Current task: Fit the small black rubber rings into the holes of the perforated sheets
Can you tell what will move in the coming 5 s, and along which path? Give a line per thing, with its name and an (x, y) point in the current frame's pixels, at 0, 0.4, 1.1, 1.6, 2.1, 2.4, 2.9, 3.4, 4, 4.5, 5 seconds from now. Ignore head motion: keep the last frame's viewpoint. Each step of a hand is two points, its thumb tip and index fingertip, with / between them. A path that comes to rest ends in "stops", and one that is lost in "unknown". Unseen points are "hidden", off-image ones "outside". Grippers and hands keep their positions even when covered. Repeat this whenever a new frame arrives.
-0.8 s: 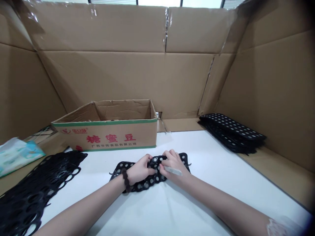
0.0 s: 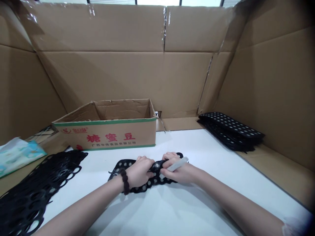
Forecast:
black perforated sheet: (154, 173) (153, 176) (153, 176) (153, 175) (153, 170) (154, 170) (153, 170) (151, 173) (150, 173) (149, 173) (150, 167)
white pen-shaped tool: (175, 166) (174, 162) (174, 158) (174, 158) (166, 164) (173, 154) (174, 158) (174, 156) (174, 157) (174, 158) (170, 159)
left hand: (154, 174)/(154, 172) (156, 172)/(156, 173) (157, 174)/(157, 175) (157, 173)/(159, 174) (156, 166)/(161, 166) (159, 168)/(161, 170) (157, 175)/(152, 174) (158, 171)/(155, 173) (158, 171)/(155, 172) (157, 170)/(155, 172) (157, 168)/(155, 168)
right hand: (163, 170)/(172, 177) (162, 166)/(164, 176) (163, 161)/(171, 170) (163, 158)/(169, 168) (158, 157)/(160, 164) (162, 156)/(167, 166) (163, 161)/(167, 170) (163, 159)/(168, 170) (163, 158)/(169, 170) (162, 159)/(166, 171) (160, 157)/(162, 165)

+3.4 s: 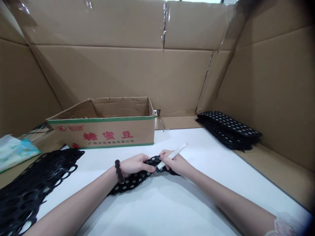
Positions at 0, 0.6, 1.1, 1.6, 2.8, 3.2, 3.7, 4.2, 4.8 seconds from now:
black perforated sheet: (149, 172) (148, 171) (147, 171) (148, 166) (148, 167) (145, 166) (147, 166) stops
left hand: (156, 170)/(153, 171) (156, 169)/(153, 170) (156, 169)/(153, 170) (155, 166)/(153, 166) (154, 157)/(154, 159) (155, 157)/(155, 161) (155, 157)/(156, 159) (156, 160)/(154, 161) (155, 158)/(154, 162)
right hand: (162, 157)/(166, 168) (162, 156)/(167, 168) (161, 157)/(165, 169) (158, 155)/(161, 164) (164, 151)/(165, 160) (164, 151)/(164, 160) (159, 149)/(163, 157) (162, 151)/(166, 162) (158, 152)/(160, 161)

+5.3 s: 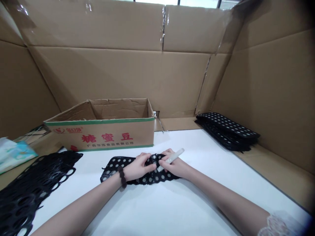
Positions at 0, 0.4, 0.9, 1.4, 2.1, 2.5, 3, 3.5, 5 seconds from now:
white pen-shaped tool: (171, 159) (171, 160) (172, 163) (167, 162) (172, 161) (172, 162) (172, 160) (171, 161) (177, 151)
left hand: (156, 165)/(155, 161) (156, 171)/(155, 164) (154, 168)/(153, 158) (153, 167)/(152, 158) (156, 176)/(152, 171) (155, 176)/(154, 168) (154, 177)/(155, 168) (154, 177)/(154, 168) (152, 160)/(150, 157)
right hand: (161, 162)/(167, 172) (160, 161)/(167, 170) (160, 160)/(163, 170) (158, 157)/(160, 164) (161, 162)/(167, 175) (161, 163)/(165, 176) (161, 160)/(166, 174) (161, 162)/(165, 175) (165, 150)/(168, 160)

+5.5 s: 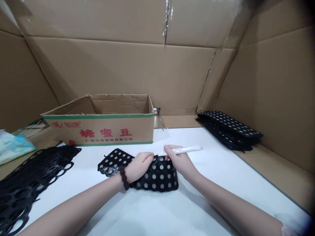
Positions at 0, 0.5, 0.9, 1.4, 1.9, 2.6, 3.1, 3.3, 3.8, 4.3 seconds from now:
white pen-shaped tool: (181, 150) (177, 151) (177, 151) (177, 150) (175, 151) (172, 157) (175, 151) (172, 153) (172, 155) (174, 153)
left hand: (153, 155)/(151, 164) (153, 156)/(153, 161) (150, 154)/(150, 155) (154, 155)/(155, 160) (151, 152)/(150, 155) (155, 156)/(152, 160) (155, 155)/(153, 159) (156, 157)/(154, 159) (156, 164)/(155, 154) (157, 162)/(155, 153)
right hand: (165, 146)/(167, 159) (164, 148)/(167, 161) (165, 148)/(167, 160) (166, 149)/(167, 160) (165, 150)/(167, 161) (160, 153)/(162, 161) (163, 151)/(166, 162) (161, 155)/(166, 165) (161, 155)/(166, 165) (164, 152)/(164, 162)

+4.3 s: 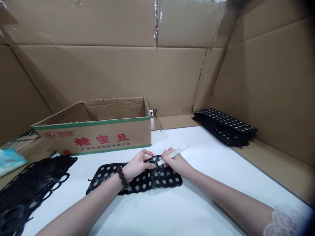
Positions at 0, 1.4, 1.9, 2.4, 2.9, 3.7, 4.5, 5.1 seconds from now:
white pen-shaped tool: (173, 154) (174, 155) (172, 154) (172, 162) (172, 154) (173, 157) (176, 160) (177, 158)
left hand: (157, 166)/(154, 156) (158, 169)/(153, 170) (157, 167)/(156, 169) (157, 165)/(153, 168) (158, 164)/(157, 164) (162, 176)/(156, 170) (160, 178)/(155, 177) (160, 172)/(160, 171)
right hand: (163, 154)/(164, 165) (163, 156)/(168, 166) (161, 155)/(166, 167) (159, 158)/(163, 168) (162, 155)/(166, 166) (164, 162)/(171, 168) (164, 166)/(171, 173) (164, 161)/(170, 170)

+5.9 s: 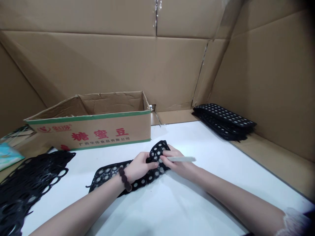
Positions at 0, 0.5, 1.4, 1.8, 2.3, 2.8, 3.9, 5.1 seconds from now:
white pen-shaped tool: (178, 159) (175, 150) (177, 151) (177, 152) (178, 152) (179, 156) (185, 147) (174, 161)
left hand: (161, 164)/(161, 163) (160, 160)/(162, 157) (161, 171)/(161, 169) (163, 173)/(166, 167) (162, 170)/(163, 168) (162, 168)/(159, 168) (163, 156)/(160, 162) (161, 158)/(160, 163)
right hand: (161, 156)/(169, 164) (162, 150)/(168, 159) (165, 155)/(170, 164) (163, 155)/(169, 164) (165, 157)/(171, 166) (164, 157)/(173, 165) (169, 146)/(173, 157) (162, 152)/(164, 158)

